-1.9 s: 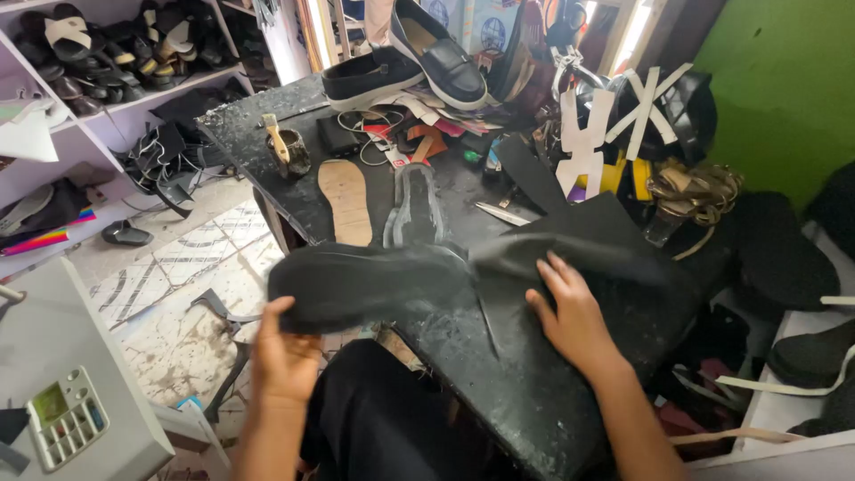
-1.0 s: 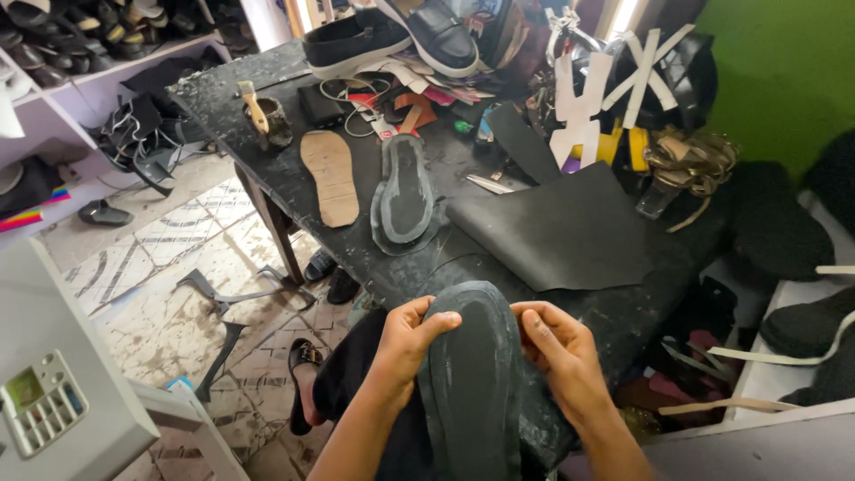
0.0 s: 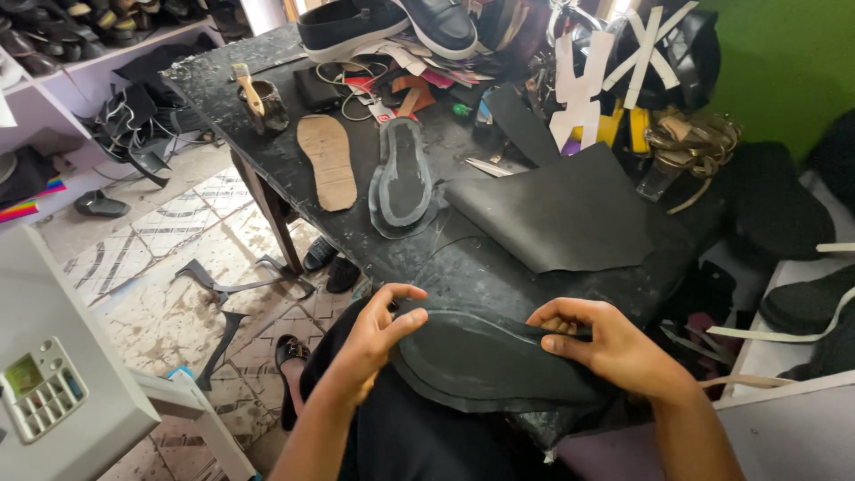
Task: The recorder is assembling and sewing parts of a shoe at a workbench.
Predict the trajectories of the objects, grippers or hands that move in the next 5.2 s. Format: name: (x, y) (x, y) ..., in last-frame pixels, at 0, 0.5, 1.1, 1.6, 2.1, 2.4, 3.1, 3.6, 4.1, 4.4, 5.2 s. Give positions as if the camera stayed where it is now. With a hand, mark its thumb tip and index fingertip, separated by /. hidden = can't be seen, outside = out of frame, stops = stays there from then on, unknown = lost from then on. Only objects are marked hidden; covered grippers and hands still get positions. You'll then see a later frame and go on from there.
black leather-covered insole: (497, 358) (507, 362) (504, 367) (510, 360) (539, 295) (531, 308) (525, 383) (525, 378) (520, 374) stops
left hand: (423, 317)/(419, 296) (493, 333)/(480, 309) (495, 342)/(485, 323) (508, 320)/(493, 266) (510, 363)/(493, 328) (517, 353)/(501, 316) (514, 362)/(522, 344) (515, 356)/(508, 333) (509, 356)/(505, 331) (507, 354)/(506, 332) (508, 354)/(509, 340)
right hand: (540, 349)/(530, 332) (540, 342)/(529, 323) (525, 335)/(528, 333) (534, 329)/(535, 330) (601, 333)/(593, 317) (585, 355)/(579, 341) (541, 356)/(542, 337) (528, 339)/(530, 334) (530, 338)/(537, 335) (528, 338)/(533, 333) (529, 345)/(528, 337)

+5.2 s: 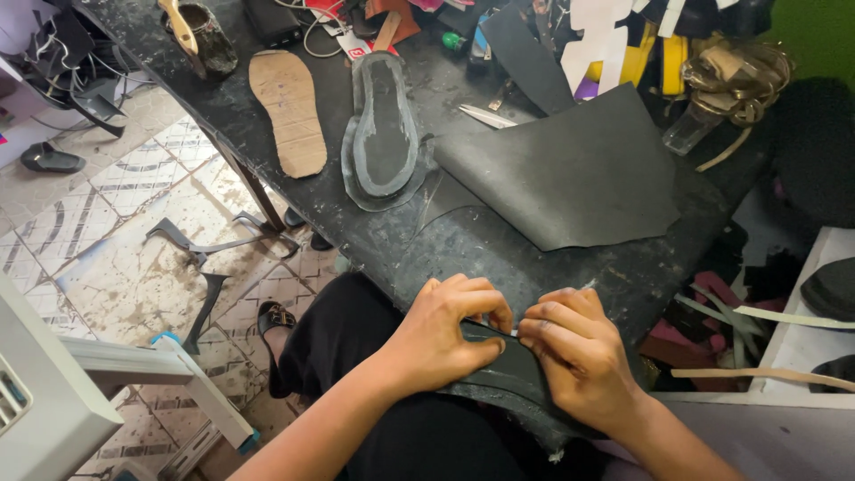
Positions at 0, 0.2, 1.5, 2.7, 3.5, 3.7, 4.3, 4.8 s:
black leather-covered insole: (508, 371) (510, 371) (534, 377) (536, 377) (538, 383) (538, 383) (545, 377) (546, 390)
left hand: (500, 349)/(501, 333) (501, 350)/(502, 336) (508, 358)/(520, 341) (543, 363)/(534, 327) (542, 360)/(537, 338) (541, 365)/(540, 346) (539, 370)/(548, 334) (525, 386)/(567, 366)
right hand: (524, 339)/(524, 330) (529, 342)/(524, 330) (556, 334)/(557, 325) (562, 339)/(557, 327) (559, 352)/(549, 336) (558, 358)/(549, 340) (577, 335)/(568, 319) (568, 332)/(570, 336)

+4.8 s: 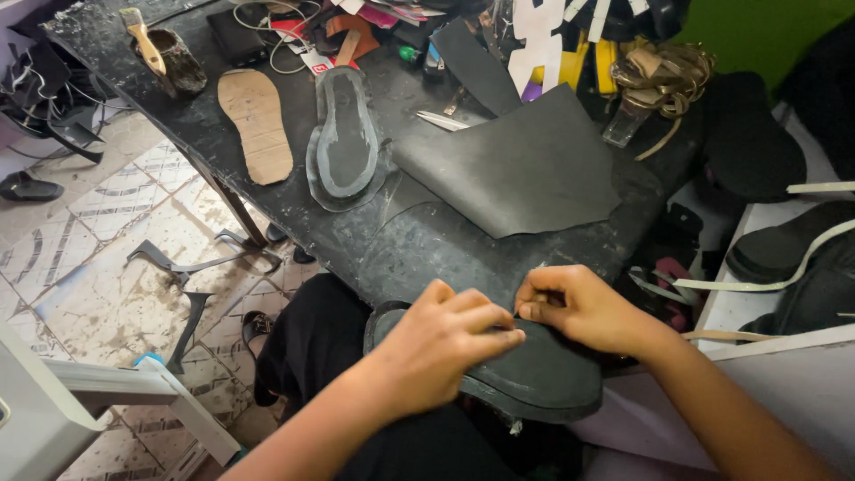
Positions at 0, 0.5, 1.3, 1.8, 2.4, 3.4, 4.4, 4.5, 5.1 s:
black leather-covered insole: (501, 367) (465, 343) (470, 344) (470, 347) (496, 364) (479, 355) (464, 350) (467, 349) (483, 357)
left hand: (479, 362)/(514, 340) (517, 391)/(518, 344) (521, 384)/(515, 348) (512, 375)/(514, 338) (510, 398)/(509, 316) (488, 394)/(480, 315) (433, 347)/(440, 322) (438, 345)/(445, 318) (515, 364)/(518, 340)
right hand: (522, 314)/(525, 318) (530, 313)/(528, 309) (547, 334)/(528, 307) (547, 359)/(522, 325) (545, 364)/(525, 336) (517, 348)/(500, 313) (521, 349)/(481, 318) (531, 349)/(482, 322) (552, 335)/(542, 311)

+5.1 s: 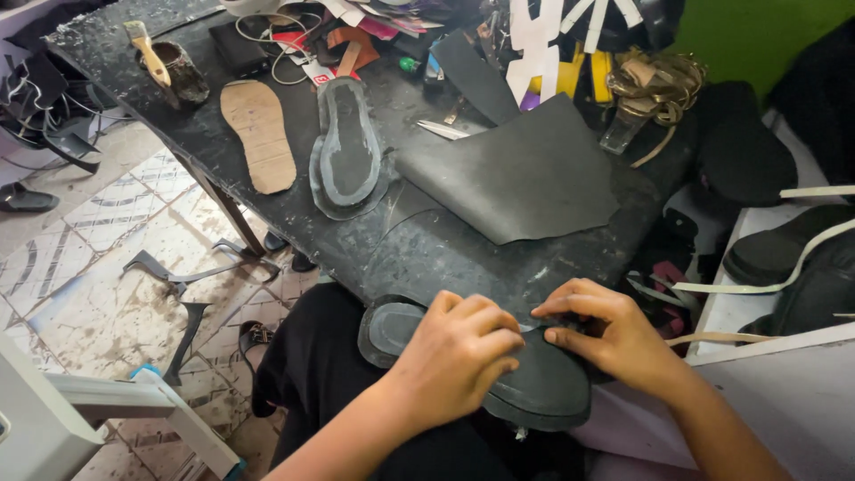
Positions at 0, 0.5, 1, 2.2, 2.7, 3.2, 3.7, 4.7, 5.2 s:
black leather-covered insole: (481, 363) (484, 361) (474, 356) (441, 350) (460, 348) (439, 331) (436, 333) stops
left hand: (513, 370)/(516, 347) (504, 372)/(505, 341) (461, 359)/(460, 332) (406, 335)/(411, 315) (431, 332)/(444, 304) (485, 404)/(502, 348) (486, 410)/(496, 355) (494, 407)/(492, 357) (494, 381)/(486, 359)
right hand: (549, 341)/(538, 317) (541, 323)/(542, 321) (544, 339)/(547, 331) (516, 352)/(512, 328) (513, 328)/(511, 324) (517, 321)/(515, 311) (513, 326)/(502, 317) (506, 322)/(510, 319) (517, 344)/(504, 315)

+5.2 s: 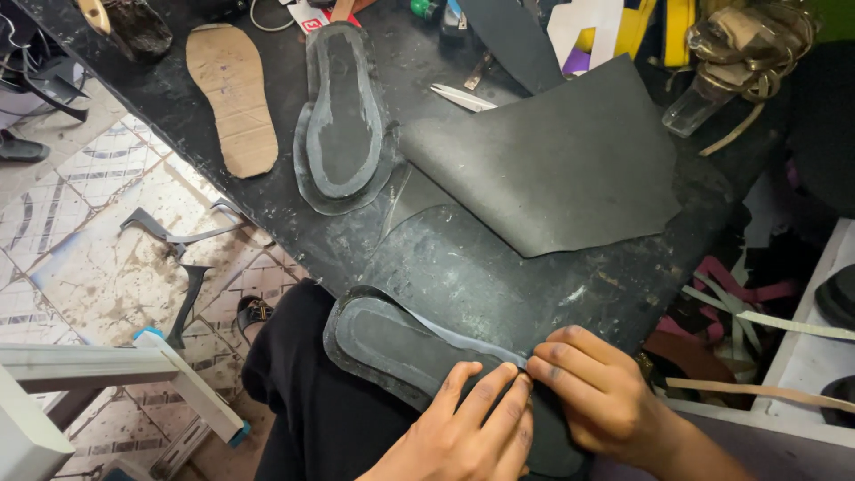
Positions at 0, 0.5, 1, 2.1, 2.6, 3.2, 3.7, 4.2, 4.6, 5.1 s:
black leather-covered insole: (445, 370) (446, 372) (448, 372) (454, 367) (453, 369) (446, 357) (454, 369) (515, 311) (464, 286) (464, 286)
left hand: (520, 433)/(512, 405) (517, 466)/(525, 399) outside/(506, 410) (506, 450)/(512, 404) (503, 464)/(510, 405) (511, 432)/(508, 399) (390, 390)/(366, 358) (365, 356)/(322, 307) (213, 351)/(201, 315) outside/(96, 89)
right hand: (551, 392)/(538, 359) (558, 442)/(536, 390) (533, 402)/(519, 355) (544, 430)/(537, 380) (535, 419)/(530, 370) (525, 421)/(520, 373) (492, 459)/(518, 338) (548, 390)/(602, 274) (482, 377)/(500, 301) outside

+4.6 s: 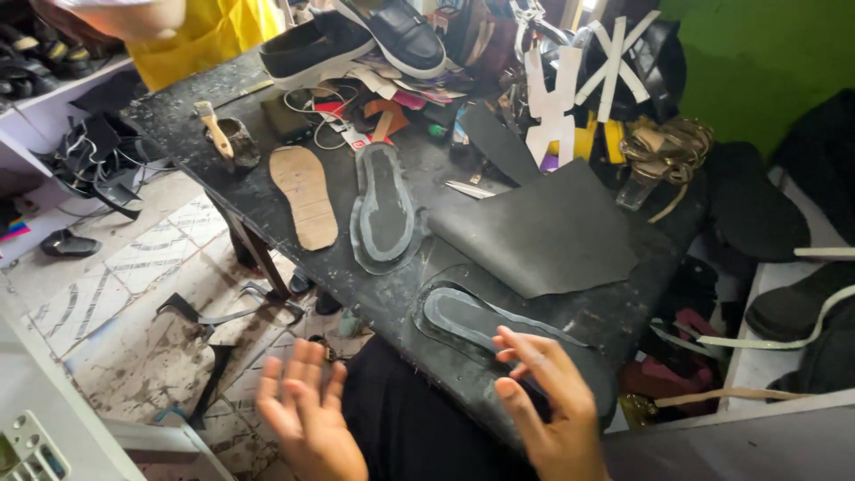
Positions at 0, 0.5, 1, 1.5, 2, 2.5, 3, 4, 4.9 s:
black plate of spaghetti, rice and stew: hidden hidden outside outside (208, 47) (256, 83) (354, 190) (378, 240) (216, 180)
left hand: (293, 383)/(275, 360) (177, 198)/(209, 197) (266, 217)/(260, 208) (175, 133)/(231, 129) (106, 84)/(174, 43) (104, 145)/(170, 74) (216, 207)/(288, 176) (266, 264)/(321, 245) (77, 222)/(143, 177)
right hand: (499, 382)/(506, 328) (422, 136)/(403, 136) (382, 188)/(388, 172) (393, 86)/(370, 97) (305, 22)/(284, 37) (366, 52)/(351, 64) (464, 180)/(452, 191) (477, 215)/(459, 217) (467, 220)/(424, 223)

